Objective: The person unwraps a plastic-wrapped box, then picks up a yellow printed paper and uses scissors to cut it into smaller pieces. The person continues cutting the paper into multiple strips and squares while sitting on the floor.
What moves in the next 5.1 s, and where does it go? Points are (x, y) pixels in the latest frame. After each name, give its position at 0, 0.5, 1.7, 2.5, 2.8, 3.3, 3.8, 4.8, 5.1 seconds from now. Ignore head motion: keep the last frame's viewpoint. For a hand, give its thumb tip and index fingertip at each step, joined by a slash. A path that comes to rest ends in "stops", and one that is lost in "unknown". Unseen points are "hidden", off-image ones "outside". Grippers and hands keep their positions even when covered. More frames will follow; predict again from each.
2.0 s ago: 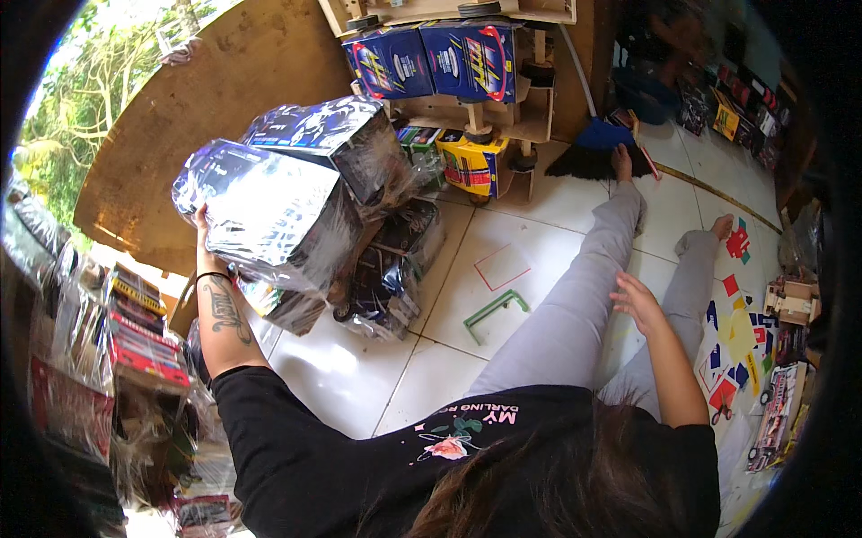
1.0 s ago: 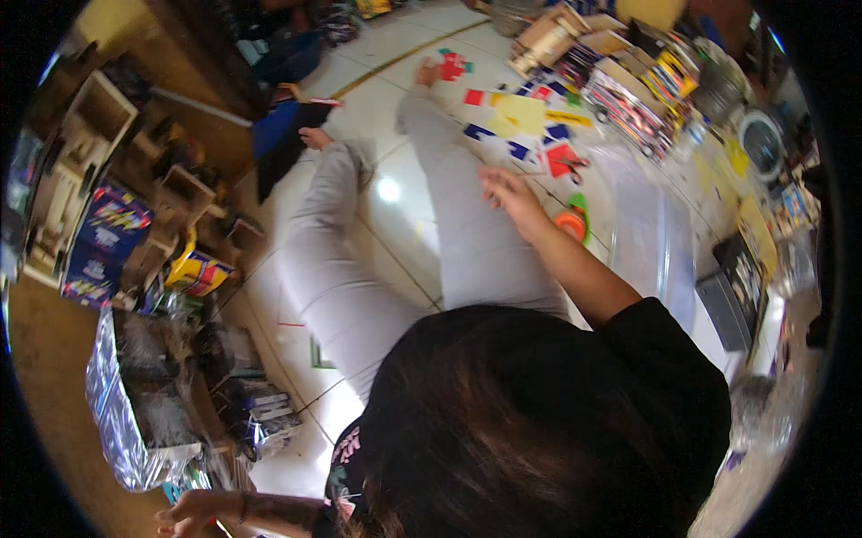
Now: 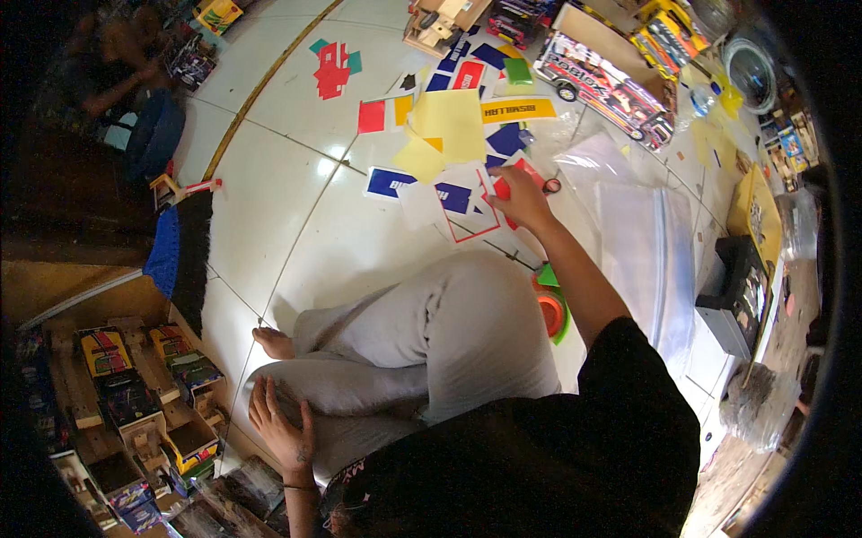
yellow BISMILLAH printed paper: (512, 110) (523, 110) (345, 267) (224, 226) (223, 221) (216, 218) (203, 235) (263, 282) (196, 296)
black and red handled scissors: (545, 186) (545, 186) (545, 186) (544, 201) (545, 204) (605, 199) (424, 175) (319, 184) (307, 191)
left hand: (302, 403)/(269, 378) (305, 412)/(278, 386) (278, 283)/(283, 273) (219, 291)/(221, 288) (217, 289)/(218, 284) (208, 292)/(210, 282) (213, 292)/(215, 285) (271, 280)/(280, 267) (225, 285)/(226, 273)
right hand: (488, 197)/(493, 171) (496, 116)/(503, 89) (428, 233)/(428, 223) (552, 218)/(558, 198) (553, 218)/(561, 211) (590, 213)/(583, 209) (401, 213)/(402, 204) (296, 224)/(295, 187) (274, 230)/(288, 198)

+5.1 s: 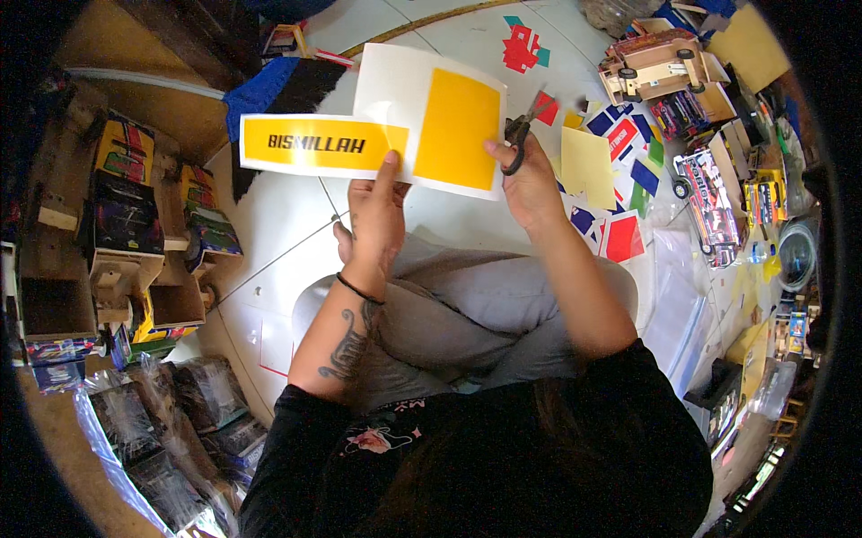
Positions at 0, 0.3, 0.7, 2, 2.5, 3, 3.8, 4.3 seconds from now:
yellow BISMILLAH printed paper: (377, 139) (434, 135) (499, 148) (397, 142) stops
black and red handled scissors: (519, 130) (584, 112) (600, 124) (453, 192) stops
left hand: (386, 154)/(390, 144) (318, 149)/(284, 151) (461, 187)/(424, 136) (371, 136)/(354, 160) (367, 138)/(348, 161) (368, 134)/(346, 163) (370, 135)/(346, 165) (375, 139)/(353, 165)
right hand: (493, 141)/(504, 124) (549, 124)/(571, 97) (560, 141)/(576, 94) (445, 236)/(472, 218) stops

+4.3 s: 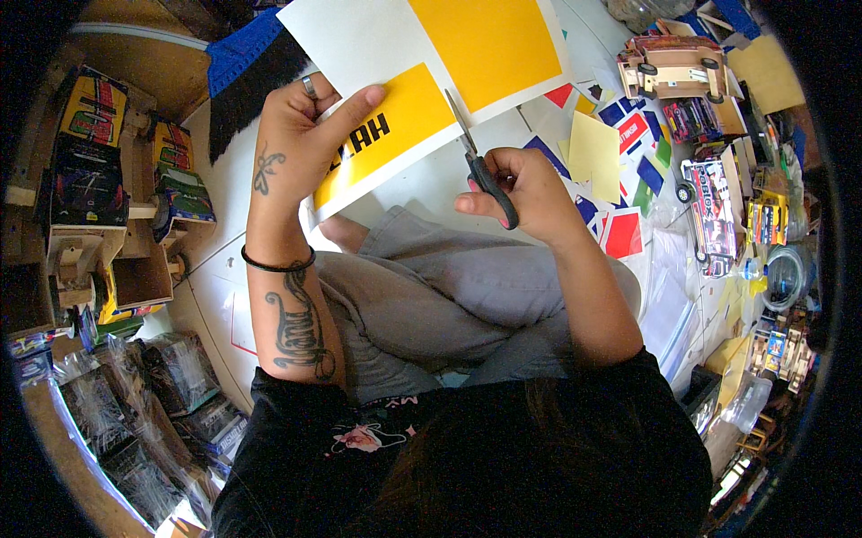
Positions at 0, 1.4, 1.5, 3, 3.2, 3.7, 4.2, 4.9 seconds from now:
yellow BISMILLAH printed paper: (407, 104) (428, 127) (428, 127) (439, 133) (439, 131) (440, 227) (460, 110) (363, 52)
black and red handled scissors: (474, 160) (482, 170) (482, 170) (490, 163) (489, 162) (544, 143) (606, 118) (485, 158)
left hand: (381, 94)/(349, 123) (409, 115)/(387, 134) (408, 115)/(388, 133) (418, 122)/(375, 146) (414, 122)/(377, 146) (452, 204)/(420, 191) (430, 91)/(437, 118) (375, 67)/(372, 78)
right hand: (453, 210)/(482, 191) (449, 210)/(478, 194) (449, 209)/(478, 195) (452, 194)/(471, 178) (453, 200)/(473, 182) (517, 166)/(533, 116) (547, 115)/(576, 88) (459, 198)/(476, 181)

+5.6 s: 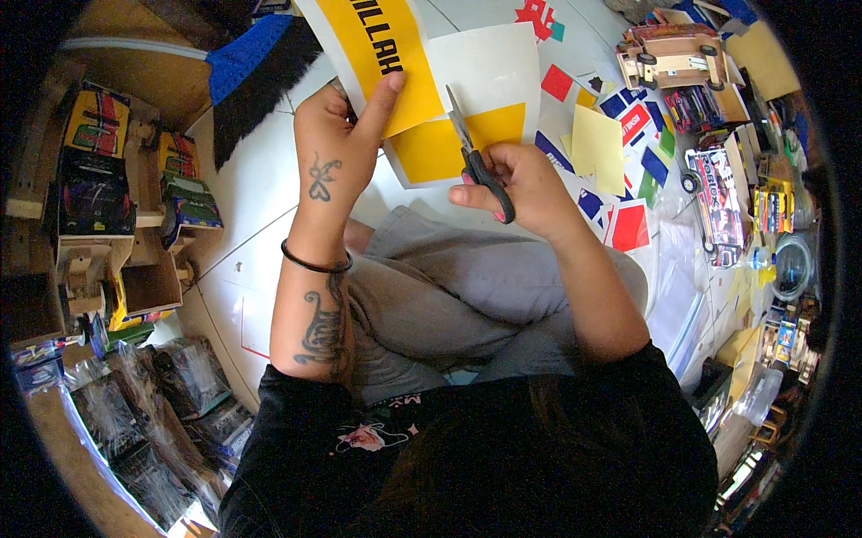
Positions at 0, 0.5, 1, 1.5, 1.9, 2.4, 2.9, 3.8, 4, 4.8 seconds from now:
yellow BISMILLAH printed paper: (384, 54) (393, 55) (391, 53) (390, 52) (408, 57) (427, 61) (443, 68) (467, 116) (499, 168) (484, 95)
black and red handled scissors: (471, 156) (474, 155) (475, 153) (475, 149) (481, 144) (491, 145) (501, 141) (581, 92) (605, 98) (599, 109)
right hand: (448, 199)/(474, 184) (454, 199)/(481, 188) (451, 196)/(476, 182) (444, 192)/(483, 185) (445, 187)/(484, 179) (453, 174)/(487, 171) (461, 165)/(489, 165) (558, 106)/(538, 103) (581, 94)/(576, 83) (556, 102)/(565, 82)

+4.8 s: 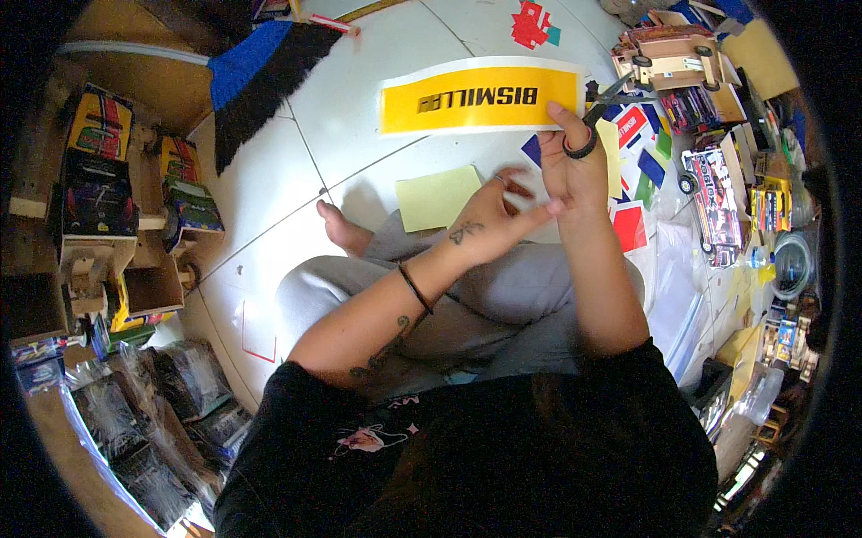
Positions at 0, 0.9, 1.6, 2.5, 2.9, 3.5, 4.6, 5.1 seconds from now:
yellow BISMILLAH printed paper: (480, 100) (351, 132) (345, 135) (347, 135) (348, 136) hidden (369, 145) (382, 150)
black and red handled scissors: (593, 112) (496, 139) (477, 153) (477, 151) (477, 150) (478, 148) (488, 149) (495, 148)
left hand: (551, 212)/(524, 186) (440, 99)/(436, 126) (440, 96)/(435, 125) (436, 95)/(439, 134) (437, 97)/(440, 134) unknown
right hand: (550, 105)/(559, 85) (464, 174)/(479, 149) (447, 197)/(480, 191) (445, 197)/(477, 190) (444, 198)/(487, 193) (445, 196)/(489, 193) (456, 184)/(486, 180) (465, 177)/(478, 171)

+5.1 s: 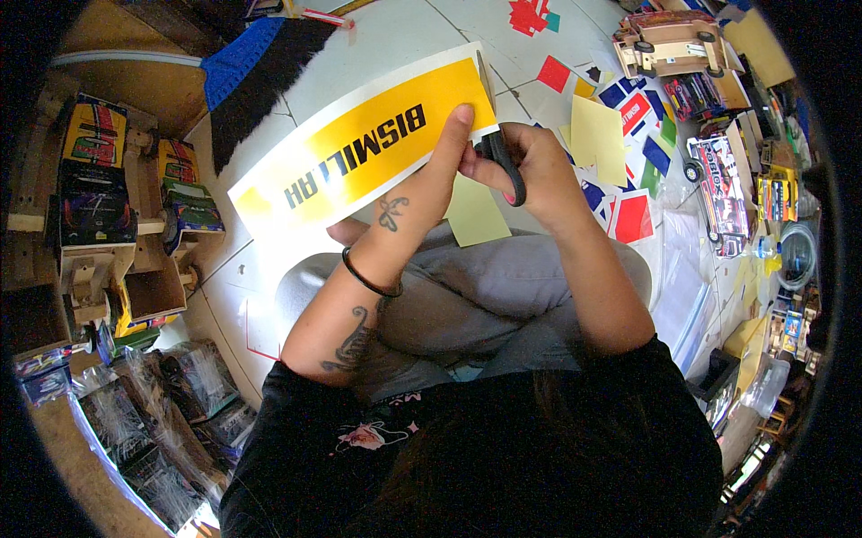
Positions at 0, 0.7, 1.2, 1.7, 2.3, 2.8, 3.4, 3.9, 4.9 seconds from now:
yellow BISMILLAH printed paper: (364, 148) (375, 153) (381, 152) (416, 109) (533, 5) (526, 14) stops
black and red handled scissors: (494, 139) (507, 138) (512, 121) (511, 94) (569, 33) (530, 130) (563, 80) (519, 148) (522, 111)
white paper piece with yellow square: (474, 213) (474, 213) (474, 213) (474, 213) (460, 188) (457, 194) (466, 89) (496, 197) (395, 89)
left hand: (468, 109)/(464, 140) (481, 118)/(479, 142) (490, 118)/(481, 147) (481, 166)/(462, 164) (452, 195)/(405, 159) (435, 188)/(388, 169) (427, 159)/(447, 148) (435, 157)/(398, 102) (380, 110)/(374, 104)
right hand: (464, 169)/(478, 162) (474, 163)/(492, 163) (483, 154)/(492, 156) (491, 123)/(493, 102) (548, 30)/(563, 38) (509, 141)/(524, 140) (524, 98)/(519, 78) (513, 169)/(499, 121) (489, 135)/(498, 113)

